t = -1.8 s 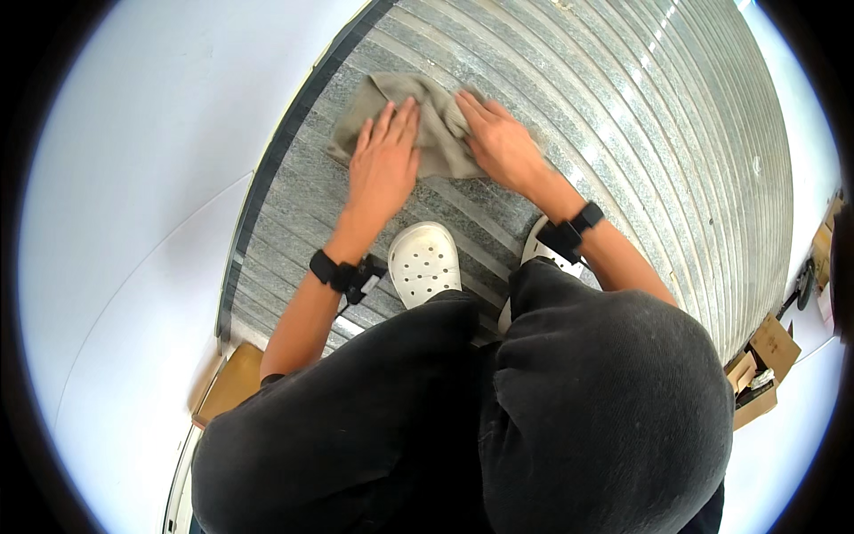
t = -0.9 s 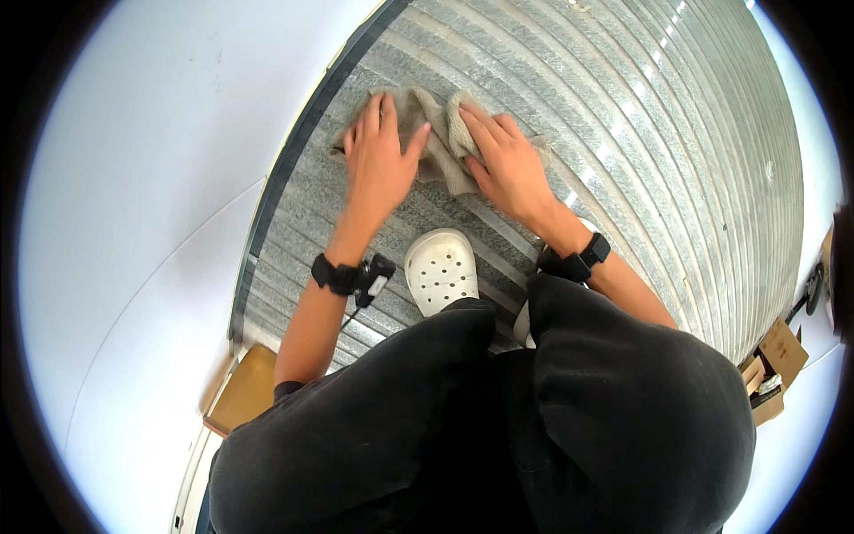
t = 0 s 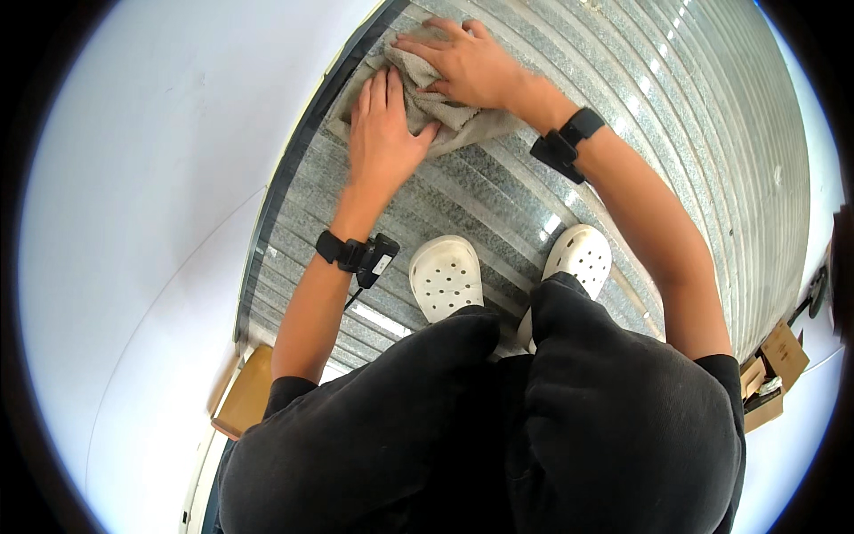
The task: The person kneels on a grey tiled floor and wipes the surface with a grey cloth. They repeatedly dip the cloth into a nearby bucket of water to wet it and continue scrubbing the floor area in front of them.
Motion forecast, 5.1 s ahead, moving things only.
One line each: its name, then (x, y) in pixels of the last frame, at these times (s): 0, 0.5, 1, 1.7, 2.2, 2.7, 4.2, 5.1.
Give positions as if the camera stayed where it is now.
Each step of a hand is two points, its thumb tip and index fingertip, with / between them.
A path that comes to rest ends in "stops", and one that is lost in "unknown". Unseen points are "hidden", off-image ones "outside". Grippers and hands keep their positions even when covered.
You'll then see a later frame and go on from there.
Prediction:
grey cloth: (430, 101) (448, 125) (444, 84) (453, 85) (441, 89) (452, 92) (455, 80) (470, 81)
left hand: (425, 119)/(394, 69) (441, 143)/(431, 96) (445, 129)/(409, 80) (438, 137)/(417, 90) (429, 134)/(414, 93) (438, 132)/(426, 91) (451, 132)/(429, 89) (451, 126)/(437, 83)
right hand: (428, 81)/(399, 39) (473, 121)/(463, 87) (447, 39)/(414, 13) (481, 39)/(479, 18) (435, 45)/(419, 14) (475, 59)/(464, 32) (464, 28)/outside (492, 24)/outside

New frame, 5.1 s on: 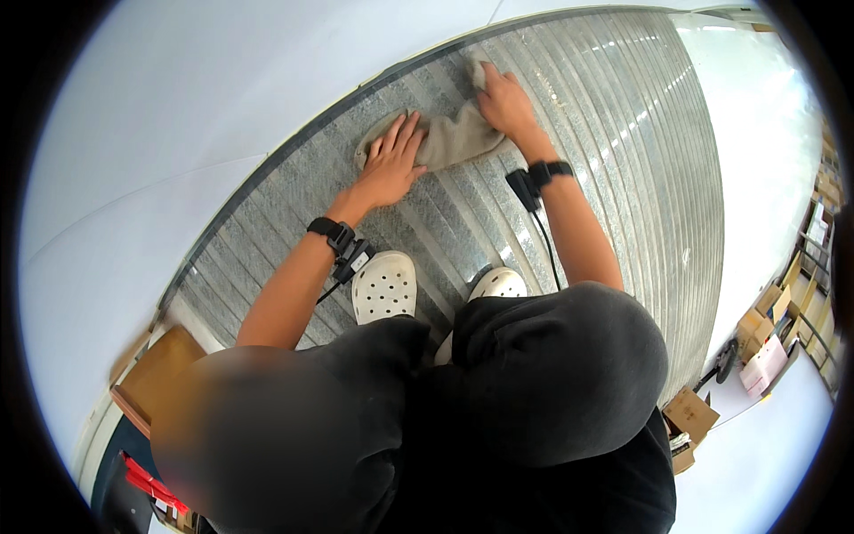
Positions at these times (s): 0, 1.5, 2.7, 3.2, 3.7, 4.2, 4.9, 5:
grey cloth: (448, 136) (454, 185) (455, 169) (461, 180) (451, 195) (108, 433) (125, 407) (122, 401)
orange-brown plastic bin: (157, 378) (157, 378) (157, 378) (157, 378) (157, 378) (157, 378) (163, 408) (159, 402)
left hand: (421, 167)/(423, 130) (432, 200)/(427, 172) (421, 166)/(426, 150) (431, 180)/(440, 169) (428, 188)/(428, 178) (101, 444)/(81, 440) (164, 449)/(169, 435) (164, 445)/(168, 432)
right hand: (481, 98)/(479, 72) (446, 165)/(440, 125) (476, 155)/(444, 129) (484, 177)/(469, 159) (474, 173)/(471, 157) (96, 394)/(79, 384) (122, 391)/(105, 376) (120, 384)/(102, 368)

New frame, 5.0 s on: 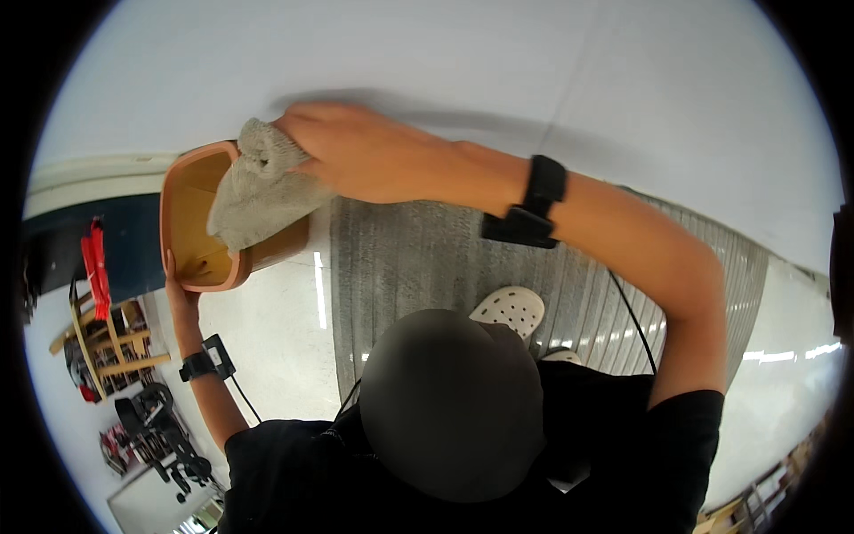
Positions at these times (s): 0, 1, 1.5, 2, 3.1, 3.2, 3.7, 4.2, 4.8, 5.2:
grey cloth: (264, 187) (734, 249) hidden hidden (624, 347) (611, 343) (613, 315) (632, 283) (650, 258) (645, 264)
orange-brown plastic bin: (213, 222) (294, 203) (324, 154) stops
left hand: (169, 256)/(180, 249) (219, 249)/(228, 237) (236, 232)/(200, 202) (737, 319)/(760, 275) (626, 330)/(629, 327) (619, 324)/(629, 322) (590, 314)/(608, 314) (608, 260)/(637, 257) (663, 232)/(674, 228) (657, 242)/(667, 228)
right hand: (292, 174)/(278, 140) (771, 252)/(770, 212) unknown

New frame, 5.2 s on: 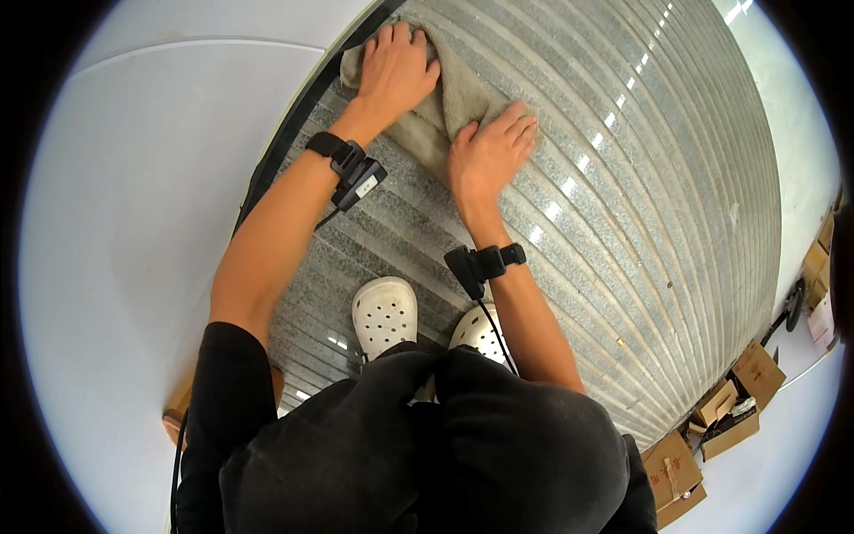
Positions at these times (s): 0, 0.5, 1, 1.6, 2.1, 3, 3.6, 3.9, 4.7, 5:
grey cloth: (447, 104) (443, 97) (430, 131) (456, 109) (356, 49) hidden hidden (239, 487) (165, 522) hidden
left hand: (429, 60)/(417, 32) (430, 71)/(443, 53) (432, 61)/(435, 58) (446, 62)/(451, 56) (343, 80)/(322, 17) unknown
right hand: (474, 124)/(524, 103) (455, 120)/(495, 83) (455, 94)/(482, 86) (466, 87)/(463, 76) (401, 56)/(341, 18) unknown

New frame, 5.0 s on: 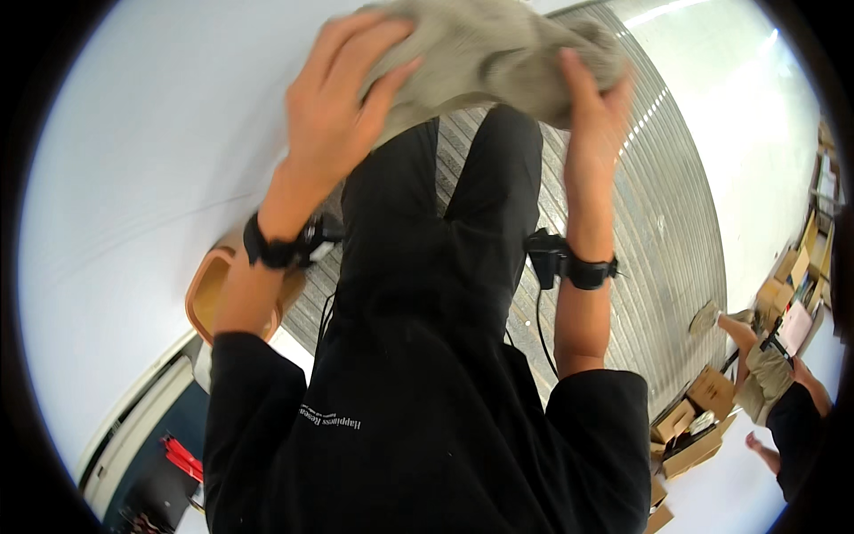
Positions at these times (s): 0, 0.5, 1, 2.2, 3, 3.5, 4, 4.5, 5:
grey cloth: (480, 56) (511, 117) (474, 167) (466, 135) (508, 302) (504, 282) (522, 317) (517, 302) (510, 271)
left hand: (407, 69)/(402, 29) (499, 90)/(510, 80) (451, 152)/(467, 140) (480, 122)/(485, 111) (489, 276)/(502, 283) (489, 249)/(493, 250) (485, 284)/(494, 294) (484, 291)/(505, 298) (504, 247)/(510, 253)
right hand: (561, 53)/(588, 43) (559, 128)/(587, 117) (502, 167)/(526, 155) (474, 148)/(495, 131) (517, 344)/(533, 351) (518, 315)/(525, 314) (548, 352)/(561, 355) (522, 329)/(534, 327) (509, 296)/(520, 294)

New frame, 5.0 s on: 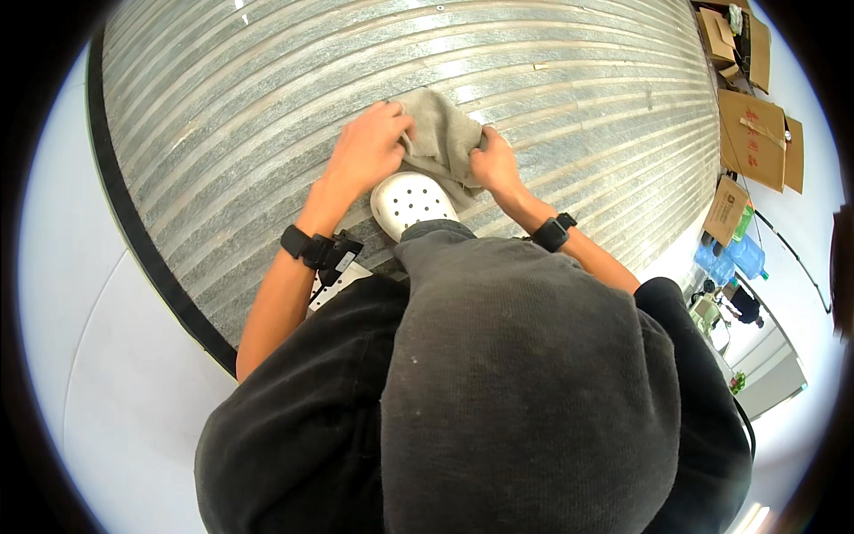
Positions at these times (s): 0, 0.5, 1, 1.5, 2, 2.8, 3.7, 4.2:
grey cloth: (438, 139) (464, 143) (428, 144) (421, 123) (391, 130) (477, 112) (407, 124) (453, 107)
left hand: (393, 145)/(406, 137) (427, 193)/(452, 182) (401, 161)/(415, 151) (404, 169)/(422, 156) (375, 175)/(388, 163) (446, 173)/(450, 157) (405, 166)/(403, 160) (415, 163)/(416, 153)
right hand: (477, 150)/(480, 128) (509, 137)/(518, 108) (446, 150)/(442, 120) (458, 101)/(475, 70) (429, 114)/(418, 81) (525, 66)/(538, 51) (430, 89)/(429, 59) (525, 59)/(534, 33)

